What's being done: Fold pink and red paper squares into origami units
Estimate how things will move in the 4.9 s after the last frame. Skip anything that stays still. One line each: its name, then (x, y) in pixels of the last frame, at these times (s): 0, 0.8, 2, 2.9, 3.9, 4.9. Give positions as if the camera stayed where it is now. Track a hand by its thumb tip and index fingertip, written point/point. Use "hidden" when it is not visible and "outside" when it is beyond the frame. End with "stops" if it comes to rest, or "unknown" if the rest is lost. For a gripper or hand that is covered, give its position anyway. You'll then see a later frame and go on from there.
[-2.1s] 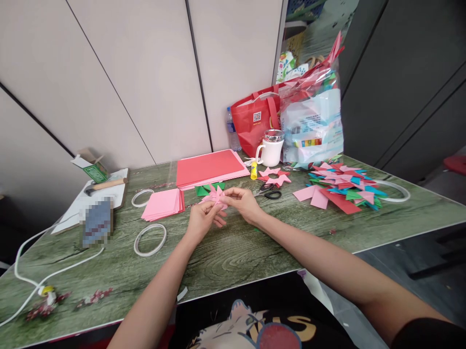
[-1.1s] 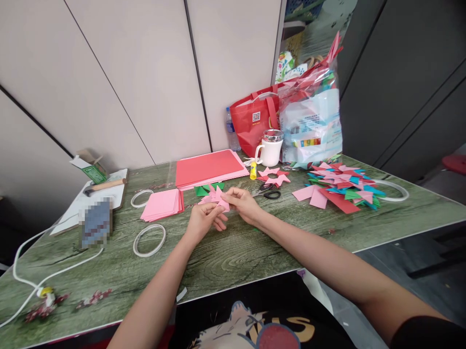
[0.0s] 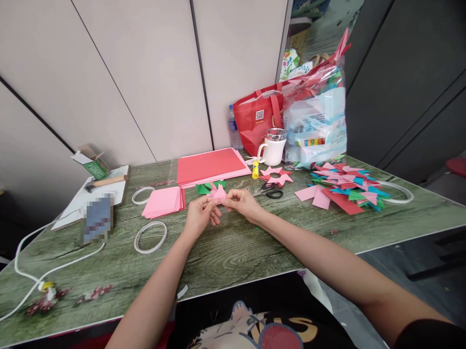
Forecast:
pink paper square: (162, 203) (170, 198) (160, 200) (165, 200) (166, 200) (216, 183)
left hand: (221, 200)/(218, 207) (175, 197)/(174, 189) (183, 208)/(181, 203) (170, 212)/(168, 204) (167, 203)/(169, 205) (212, 205)/(215, 201)
right hand: (221, 200)/(226, 203) (222, 195)/(226, 202) (233, 184)/(236, 190) (233, 183)/(235, 190) (232, 183)/(233, 190) (234, 181)/(219, 191)

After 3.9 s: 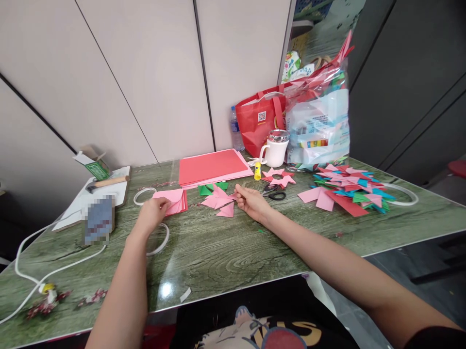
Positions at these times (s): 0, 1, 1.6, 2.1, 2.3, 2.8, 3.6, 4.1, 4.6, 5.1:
pink paper square: (168, 201) (221, 184) (215, 201) (212, 203) (213, 203) (215, 202) (218, 206) stops
left hand: (169, 204)/(171, 206) (215, 206)/(219, 203) (212, 197)/(211, 193) (214, 205)/(214, 201) (199, 190)/(211, 194) (215, 204)/(211, 195) stops
right hand: (235, 185)/(236, 192) (237, 182)/(222, 192) (225, 202)/(227, 187) (222, 211)/(220, 203) (225, 200)/(227, 200) (227, 199)/(225, 191) (225, 203)/(222, 196) stops

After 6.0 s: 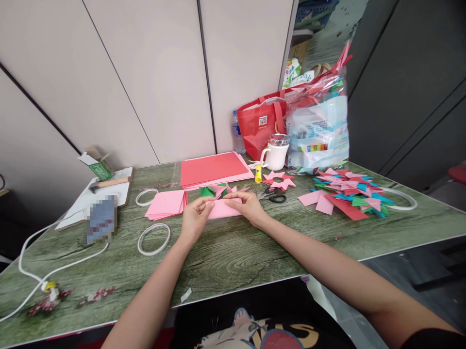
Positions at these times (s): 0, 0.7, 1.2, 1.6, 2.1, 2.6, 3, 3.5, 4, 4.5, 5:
pink paper square: (221, 208) (221, 209) (221, 209) (222, 209) (222, 207) (222, 206) (225, 212) (223, 202) (225, 201) (224, 199) (220, 199)
left hand: (216, 204)/(217, 202) (218, 204)/(217, 201) (218, 204)/(217, 201) (217, 204)/(217, 201) (225, 213)/(222, 204) (225, 212)/(222, 200) (220, 210)/(226, 205) (213, 204)/(217, 196) (216, 205)/(219, 198) (215, 204)/(218, 195) (210, 201)/(213, 193)
right hand: (227, 202)/(224, 199) (227, 202)/(224, 202) (226, 202)/(225, 202) (227, 202)/(225, 201) (227, 202)/(226, 202) (228, 199)/(227, 200) (226, 204)/(225, 203) (225, 214)/(224, 193) (223, 213)/(222, 202) (224, 210)/(224, 202) (228, 204)/(230, 199)

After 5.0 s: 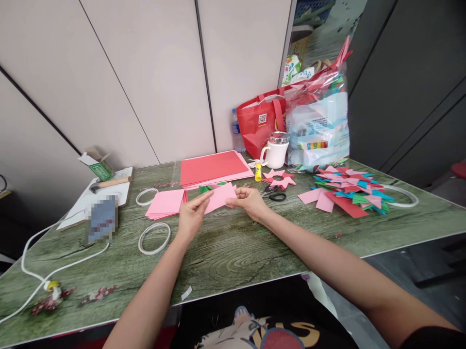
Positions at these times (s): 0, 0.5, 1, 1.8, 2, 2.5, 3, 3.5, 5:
left hand: (210, 200)/(213, 192) (211, 201)/(214, 193) (216, 205)/(219, 198) (225, 210)/(222, 202) (225, 211)/(219, 201) (220, 209)/(224, 195) (222, 207)/(224, 200) (212, 199)/(214, 193) (218, 202)/(219, 196)
right hand: (227, 203)/(230, 198) (229, 201)/(231, 192) (227, 205)/(227, 202) (225, 208)/(223, 197) (224, 209)/(222, 199) (230, 201)/(228, 191) (229, 204)/(226, 197) (233, 200)/(227, 192) (221, 219)/(221, 207)

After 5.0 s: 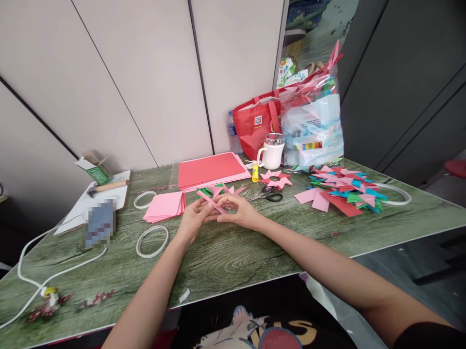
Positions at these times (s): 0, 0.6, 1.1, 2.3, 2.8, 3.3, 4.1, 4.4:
left hand: (215, 204)/(217, 198) (218, 208)/(218, 198) (212, 203)/(212, 197) (220, 217)/(217, 192) (215, 207)/(214, 197) stops
right hand: (218, 221)/(218, 209) (218, 223)/(215, 201) (225, 202)/(224, 182) (223, 202)/(226, 199) (222, 209)/(222, 194) (222, 207)/(222, 200) stops

